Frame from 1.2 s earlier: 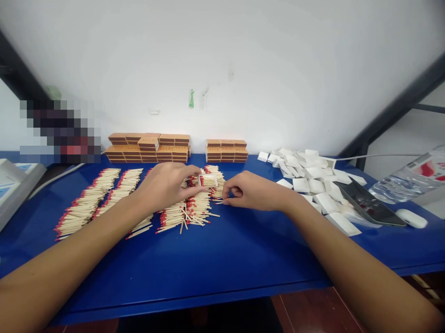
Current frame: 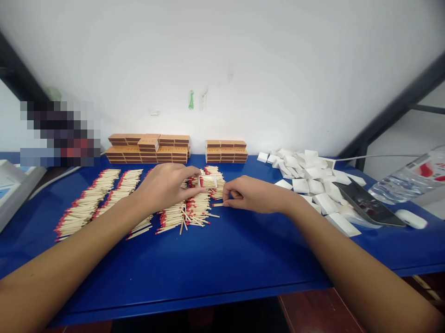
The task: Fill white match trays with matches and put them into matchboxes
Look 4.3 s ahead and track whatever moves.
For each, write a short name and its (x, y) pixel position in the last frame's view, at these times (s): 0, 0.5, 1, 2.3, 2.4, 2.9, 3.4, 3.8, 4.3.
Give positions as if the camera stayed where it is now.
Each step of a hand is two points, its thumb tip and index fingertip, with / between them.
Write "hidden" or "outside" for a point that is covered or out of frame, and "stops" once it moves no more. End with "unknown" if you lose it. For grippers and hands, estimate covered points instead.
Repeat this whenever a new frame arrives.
red-tipped matchstick: (218, 204) (213, 184) hidden hidden hidden hidden hidden hidden hidden
red-tipped matchstick: hidden hidden (220, 197) (215, 183) (213, 184) hidden hidden hidden hidden
right hand: (227, 204)/(229, 206) (221, 186)/(224, 189) (228, 198)/(230, 200) (224, 185)/(227, 188) (221, 184)/(224, 187) (225, 186)/(226, 188) (233, 196)/(233, 199) (228, 203)/(231, 205) (228, 202)/(231, 203)

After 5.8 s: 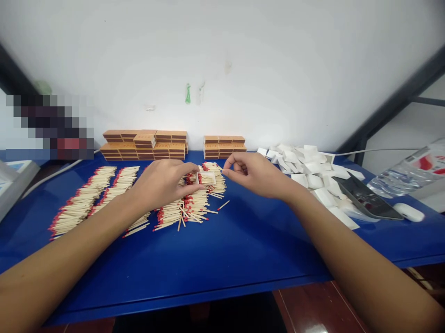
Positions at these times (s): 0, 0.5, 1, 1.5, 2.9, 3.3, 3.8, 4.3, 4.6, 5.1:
red-tipped matchstick: (224, 205) (224, 205) (224, 205) (224, 205) (224, 205) (224, 205) (224, 205) (215, 200) (213, 195) (217, 194)
right hand: (227, 173)/(228, 174) (223, 179)/(223, 180) (222, 179)/(223, 179) (223, 179)/(223, 180) (221, 177)/(221, 180) (219, 180)/(220, 183) (226, 193)/(228, 195) (226, 200)/(227, 203) (221, 198)/(225, 198) (228, 196)/(229, 198)

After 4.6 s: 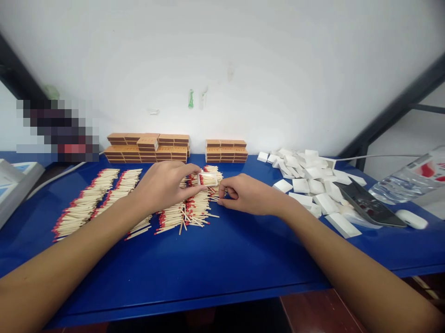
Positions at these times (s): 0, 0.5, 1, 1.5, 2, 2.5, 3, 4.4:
red-tipped matchstick: (216, 199) (219, 198) (218, 199) (219, 201) (213, 183) hidden hidden hidden
left hand: (205, 186)/(199, 173) (204, 187)/(199, 173) (205, 187)/(199, 173) (205, 188)/(199, 174) (211, 193)/(205, 179) (205, 185)/(198, 172) (205, 187)/(198, 174) (205, 189)/(199, 174)
right hand: (223, 202)/(227, 202) (230, 200)/(231, 202) (227, 201)/(230, 202) (227, 200)/(228, 203) (219, 183)/(222, 185) (230, 197)/(233, 199) (228, 198)/(228, 200) (227, 193)/(229, 194)

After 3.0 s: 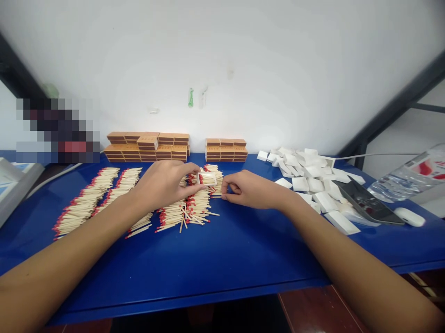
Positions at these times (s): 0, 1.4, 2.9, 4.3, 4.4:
red-tipped matchstick: hidden (219, 195) (217, 195) (214, 182) (214, 182)
left hand: (205, 186)/(198, 173) (205, 188)/(198, 173) (205, 184)/(200, 173) (211, 193)/(205, 180) (211, 194)/(205, 181)
right hand: (228, 196)/(228, 199) (227, 191)/(228, 193) (227, 195)/(226, 197) (222, 183)/(224, 186) (223, 183)/(223, 185)

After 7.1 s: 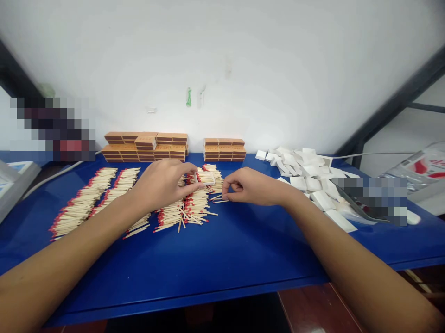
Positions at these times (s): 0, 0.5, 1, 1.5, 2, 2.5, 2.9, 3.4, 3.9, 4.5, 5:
red-tipped matchstick: (220, 201) (220, 202) (214, 181) (211, 183) hidden hidden hidden hidden hidden hidden hidden
red-tipped matchstick: (216, 197) (216, 197) (216, 197) (216, 197) (216, 197) (217, 195) (215, 195) (216, 195) (223, 199) (235, 235) (232, 227)
left hand: (204, 185)/(196, 173) (203, 186)/(196, 172) (206, 190)/(200, 178) (208, 192)/(203, 180) (204, 184)/(196, 172) stops
right hand: (228, 198)/(228, 200) (227, 201)/(229, 203) (221, 181)/(224, 184) (217, 183)/(220, 186) (222, 189)/(223, 190) (224, 196)/(224, 198) (224, 193)/(221, 196) (223, 195)/(222, 198) (224, 183)/(226, 185) (235, 231)/(234, 226) (236, 230)/(238, 229)

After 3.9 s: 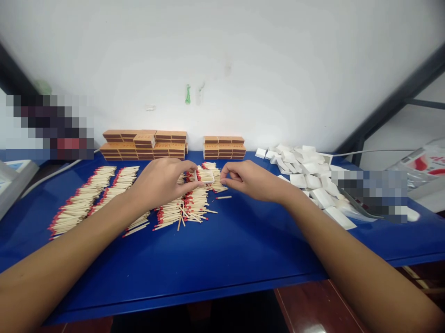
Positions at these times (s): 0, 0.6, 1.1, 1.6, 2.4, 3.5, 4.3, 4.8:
white match tray: (204, 176) (205, 175) (204, 175) (205, 175) (205, 174) (205, 176) (211, 182) (211, 180)
red-tipped matchstick: (223, 197) (235, 233) (232, 225) (222, 199) (223, 196) (222, 198) (213, 181) hidden
left hand: (204, 183)/(196, 170) (203, 184)/(194, 170) (203, 184)/(194, 169) (203, 182)/(195, 170) (203, 183)/(195, 171) (204, 184)/(196, 171) (209, 191)/(203, 178) (210, 187)/(202, 176)
right hand: (224, 181)/(226, 183) (235, 229)/(234, 224) (235, 228)/(238, 226) (225, 200)/(229, 197) (227, 197)/(231, 196) (228, 201)/(232, 199) (218, 182)/(221, 183) (220, 174)/(223, 177)

